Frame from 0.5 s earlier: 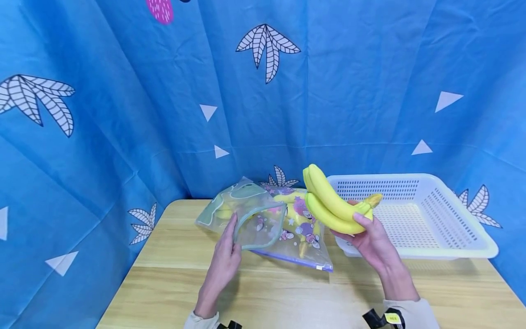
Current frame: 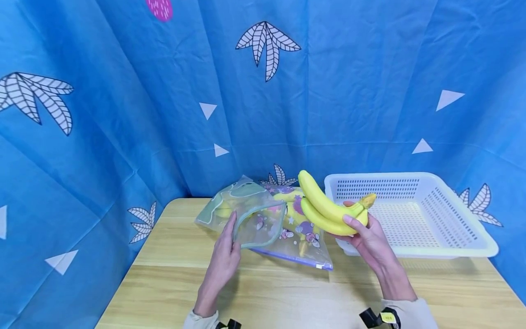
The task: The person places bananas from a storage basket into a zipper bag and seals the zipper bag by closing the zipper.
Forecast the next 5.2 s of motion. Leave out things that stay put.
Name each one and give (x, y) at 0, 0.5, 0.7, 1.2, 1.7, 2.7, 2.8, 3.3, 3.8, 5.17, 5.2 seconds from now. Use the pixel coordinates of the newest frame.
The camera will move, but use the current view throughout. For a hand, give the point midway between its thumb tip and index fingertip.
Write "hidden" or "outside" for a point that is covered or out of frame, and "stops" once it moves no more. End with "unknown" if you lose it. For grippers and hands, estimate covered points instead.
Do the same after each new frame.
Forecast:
bunch of yellow bananas: (330, 207) (319, 215) (312, 220) (299, 231) (278, 236) (260, 215) (259, 215) (251, 218) (253, 218) (247, 217) (248, 217)
clear zipper bag with green print: (242, 211) (243, 212) (240, 211) (239, 212) (240, 211) (233, 212) stops
right hand: (341, 212) (330, 219) (324, 222) (313, 231) (289, 228) (266, 212) (265, 213) (256, 226) (263, 221) stops

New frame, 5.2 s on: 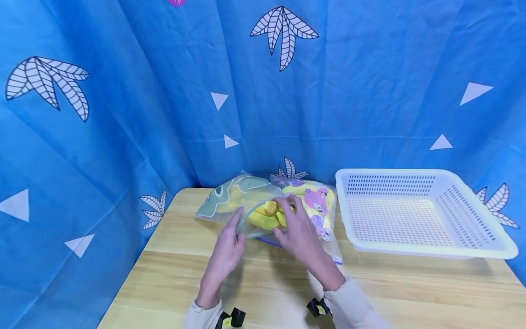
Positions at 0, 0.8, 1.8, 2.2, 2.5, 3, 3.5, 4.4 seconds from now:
bunch of yellow bananas: (258, 209) (251, 218) (238, 213) stops
clear zipper bag with green print: (242, 204) (243, 207) (244, 212) (240, 212) (240, 213) (241, 213) (241, 214) (236, 221)
left hand: (238, 220) (236, 231) (232, 242) (224, 244) (216, 250) (216, 258) (215, 259) (195, 263)
right hand: (269, 214) (263, 234) (250, 225) (249, 223) (251, 227) (237, 267) (224, 267) (238, 256)

